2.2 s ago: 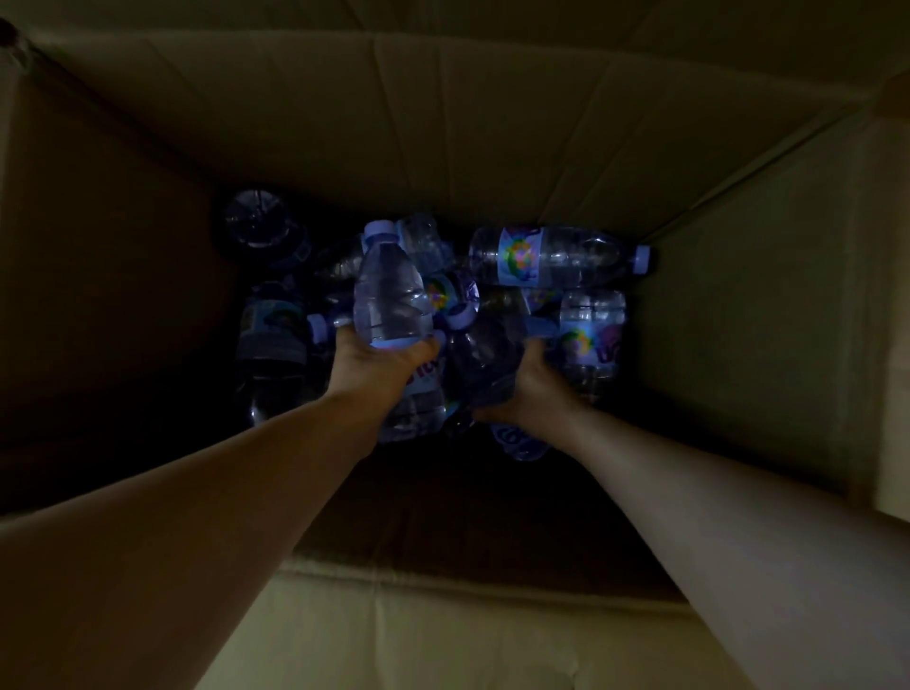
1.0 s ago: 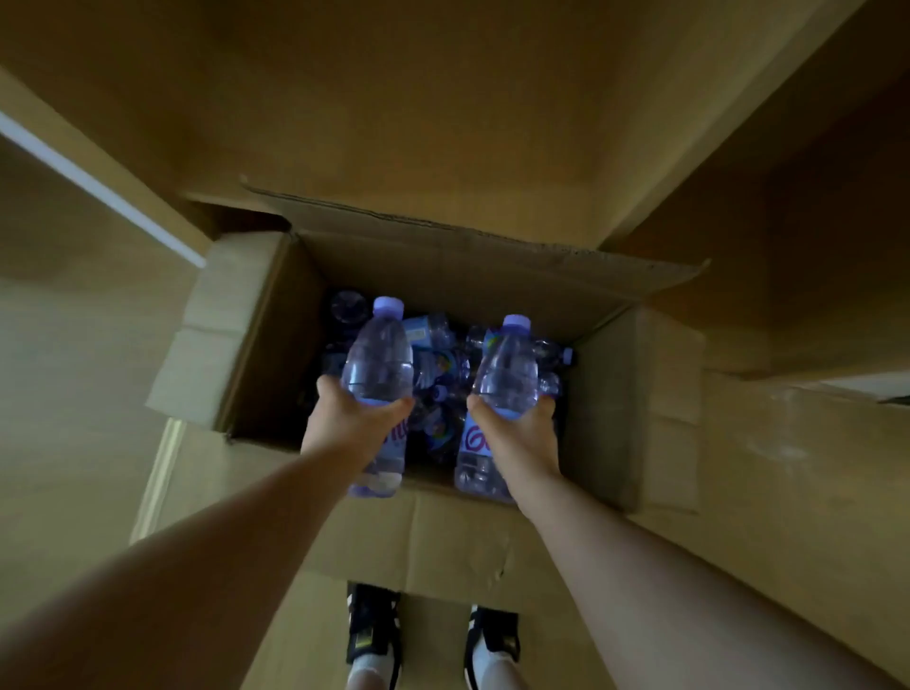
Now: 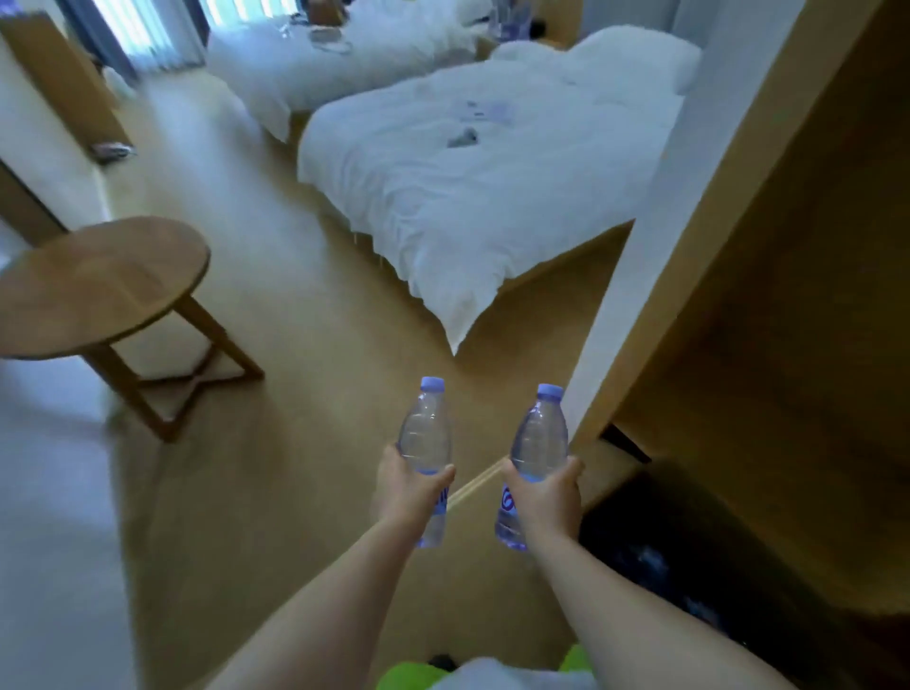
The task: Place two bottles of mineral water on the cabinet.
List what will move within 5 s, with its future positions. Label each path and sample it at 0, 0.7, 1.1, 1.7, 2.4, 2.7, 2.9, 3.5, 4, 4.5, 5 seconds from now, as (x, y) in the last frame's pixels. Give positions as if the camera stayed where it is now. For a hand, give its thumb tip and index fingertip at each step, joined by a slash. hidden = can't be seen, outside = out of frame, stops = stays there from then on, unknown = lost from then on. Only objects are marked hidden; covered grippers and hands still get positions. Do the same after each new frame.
clear water bottle with blue cap: (425, 460) (211, 379) (204, 276) (176, 189) (171, 126) (180, 91) (174, 87) (149, 51) (133, 35) (113, 24) (93, 10)
clear water bottle with blue cap: (535, 464) (315, 333) (286, 251) (243, 172) (220, 115) (222, 80) (221, 73) (184, 40) (164, 31) (139, 18) (117, 2)
left hand: (454, 466)/(418, 453) (240, 367)/(189, 376) (228, 265)/(188, 280) (193, 182)/(164, 191) (184, 121)/(159, 128) (192, 86)/(171, 94) (186, 81)/(165, 91) (158, 48)/(141, 55) (142, 32)/(126, 38) (121, 20)/(106, 26) (101, 8)/(86, 12)
right hand: (501, 457)/(550, 463) (285, 342)/(330, 321) (261, 255)/(299, 241) (222, 174)/(254, 166) (205, 114)/(230, 112) (208, 81)/(230, 76) (207, 73)/(226, 69) (173, 41)/(190, 39) (154, 32)/(170, 31) (129, 18)/(144, 17) (106, 1)/(123, 2)

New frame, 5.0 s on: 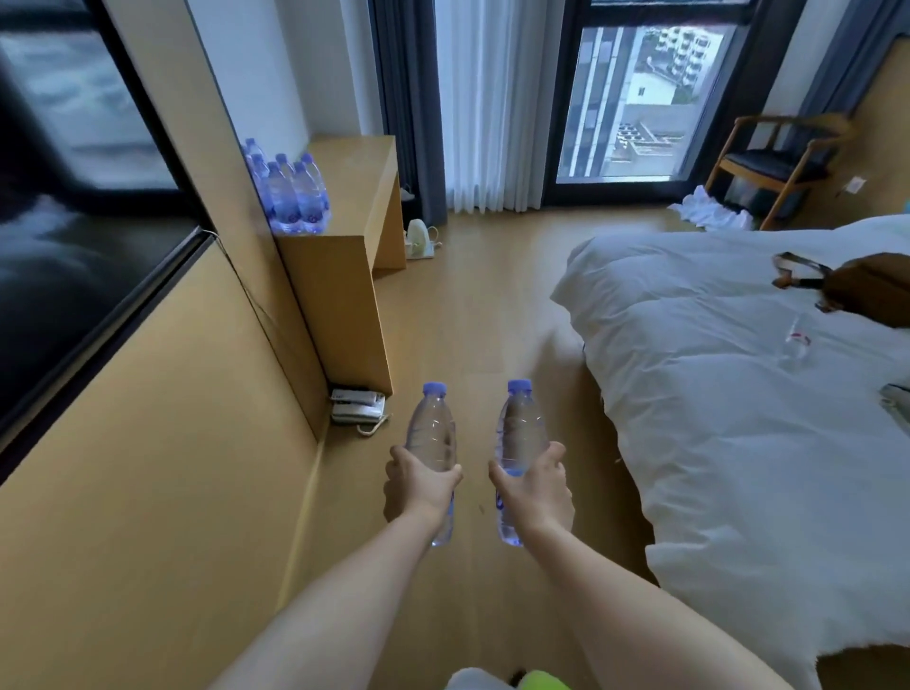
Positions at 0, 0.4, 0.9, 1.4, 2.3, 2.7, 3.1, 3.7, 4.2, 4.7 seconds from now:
clear water bottle with blue cap: (432, 460) (451, 325) (455, 252) (434, 194) (375, 155) (343, 154) (322, 157) (296, 155) (280, 160) (279, 166)
clear water bottle with blue cap: (520, 460) (512, 324) (504, 248) (472, 192) (388, 144) (353, 140) (331, 143) (304, 144) (290, 153) (287, 154)
left hand: (458, 462)/(409, 456) (468, 336)/(434, 335) (466, 266)/(439, 266) (442, 207)/(421, 209) (372, 158)/(367, 174) (347, 163)/(329, 172) (327, 170)/(308, 175) (298, 172)/(289, 175) (285, 178)/(270, 184) (286, 184)/(276, 191)
right hand: (490, 458)/(538, 453) (490, 334)/(523, 333) (487, 261)/(513, 261) (463, 205)/(483, 206) (375, 152)/(378, 165) (347, 156)/(340, 157) (330, 165)/(318, 161) (306, 169)/(299, 164) (294, 176)/(282, 173) (292, 178)/(282, 176)

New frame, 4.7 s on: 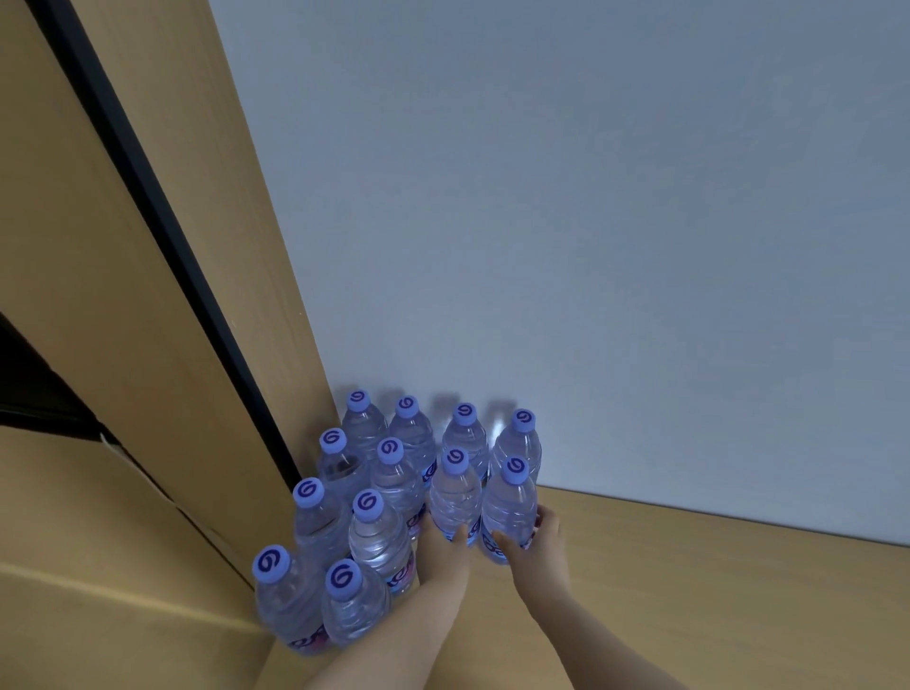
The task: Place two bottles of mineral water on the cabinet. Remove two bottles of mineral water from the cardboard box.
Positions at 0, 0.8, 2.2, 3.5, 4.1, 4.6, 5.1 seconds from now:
left hand: (459, 525)/(442, 505) outside outside outside outside outside outside
right hand: (496, 537)/(524, 508) outside outside outside outside outside outside

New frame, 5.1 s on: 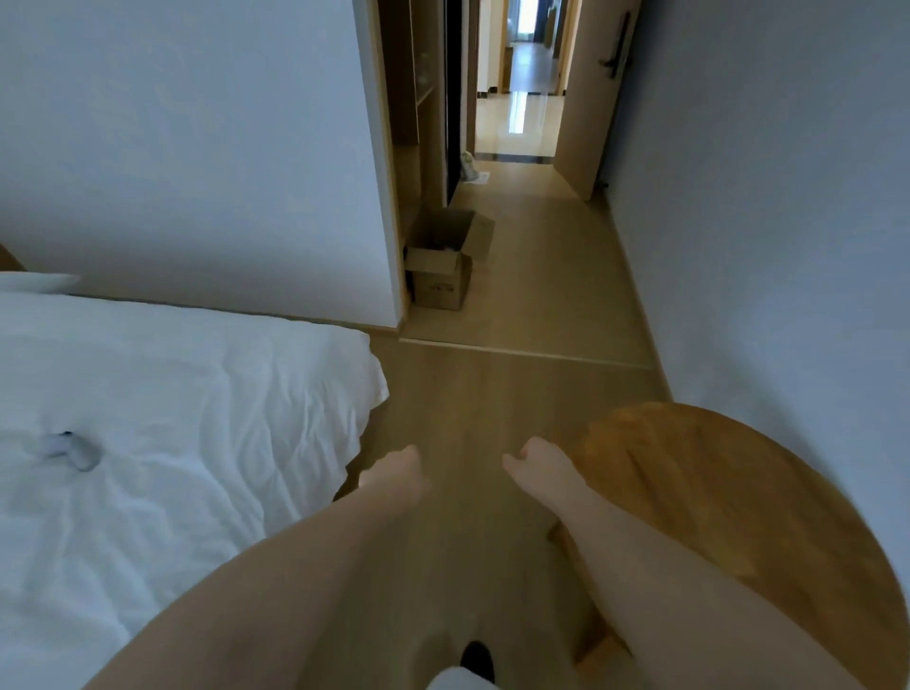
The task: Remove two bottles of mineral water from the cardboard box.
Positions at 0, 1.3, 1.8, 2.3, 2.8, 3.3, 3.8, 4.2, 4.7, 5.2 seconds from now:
clear water bottle with blue label: hidden hidden hidden hidden hidden hidden hidden hidden (444, 231) (440, 261)
left hand: (423, 472)/(414, 466) (470, 225)/(464, 229) unknown
right hand: (505, 453)/(521, 458) (508, 224)/(514, 236) unknown

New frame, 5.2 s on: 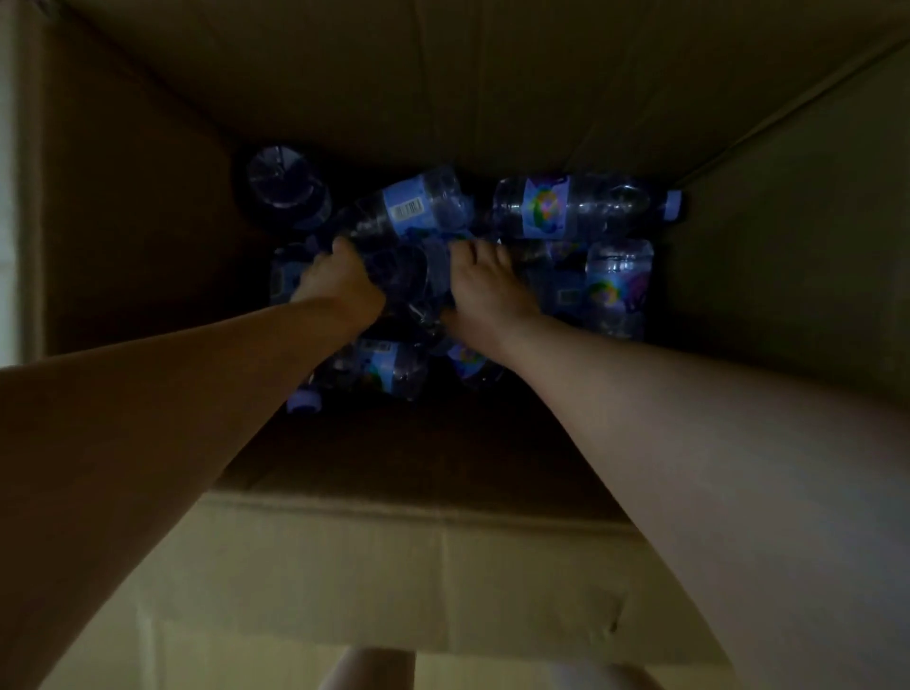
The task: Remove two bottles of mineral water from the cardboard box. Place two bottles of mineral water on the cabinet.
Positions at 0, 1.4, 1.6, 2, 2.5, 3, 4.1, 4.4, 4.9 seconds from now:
clear water bottle with blue label: (431, 275) (441, 296) (445, 305) (371, 323) (390, 294) (402, 301) hidden hidden hidden
clear water bottle with colorful label: (569, 294) (569, 294) (569, 294) (569, 294) (568, 302) (528, 270) (400, 355) hidden hidden
left hand: (374, 288)/(346, 252) (434, 218)/(467, 272) (482, 269)/(493, 294) (413, 314)/(409, 312) (419, 294)/(417, 278) (431, 298)/(413, 281) unknown
right hand: (440, 311)/(451, 245) (415, 262)/(426, 284) (439, 252)/(442, 283) (480, 308)/(481, 330) (529, 325)/(527, 268) (510, 300)/(516, 244) unknown

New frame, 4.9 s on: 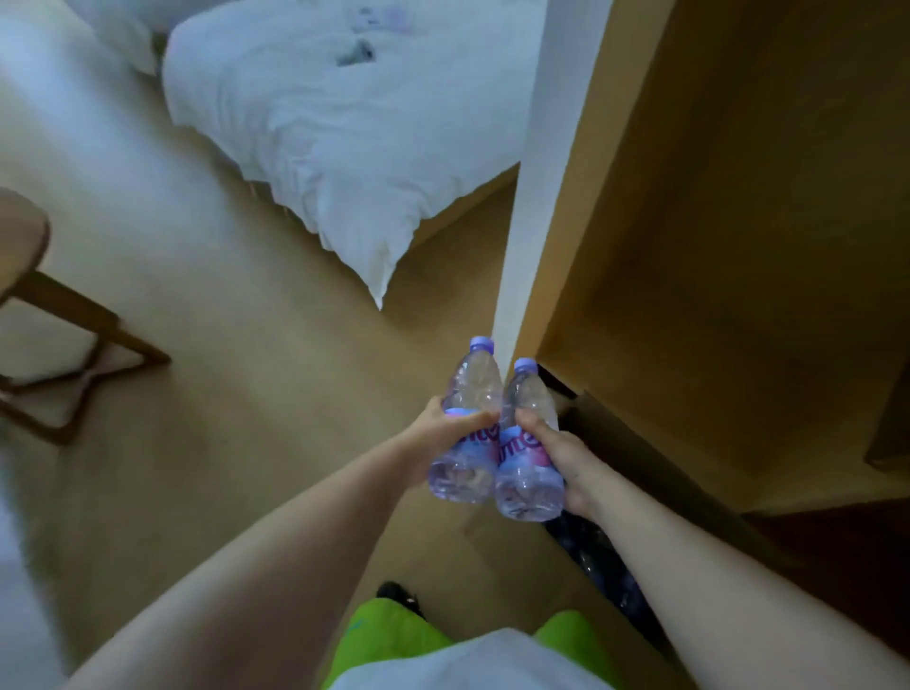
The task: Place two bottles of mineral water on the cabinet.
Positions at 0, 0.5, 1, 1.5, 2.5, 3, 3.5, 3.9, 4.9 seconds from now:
clear water bottle with blue label: (468, 423) (212, 374) (123, 252) (60, 153) outside outside outside outside outside
clear water bottle with colorful label: (528, 444) (260, 326) (162, 180) (61, 69) outside outside outside outside outside
left hand: (496, 418)/(480, 413) (238, 365)/(233, 367) (146, 235)/(133, 250) (77, 131)/(62, 155) (4, 21)/outside outside outside outside outside
right hand: (508, 416)/(502, 433) (268, 333)/(294, 344) (169, 211)/(216, 225) (77, 117)/(127, 137) (17, 14)/(61, 27) outside/(45, 2) outside outside outside

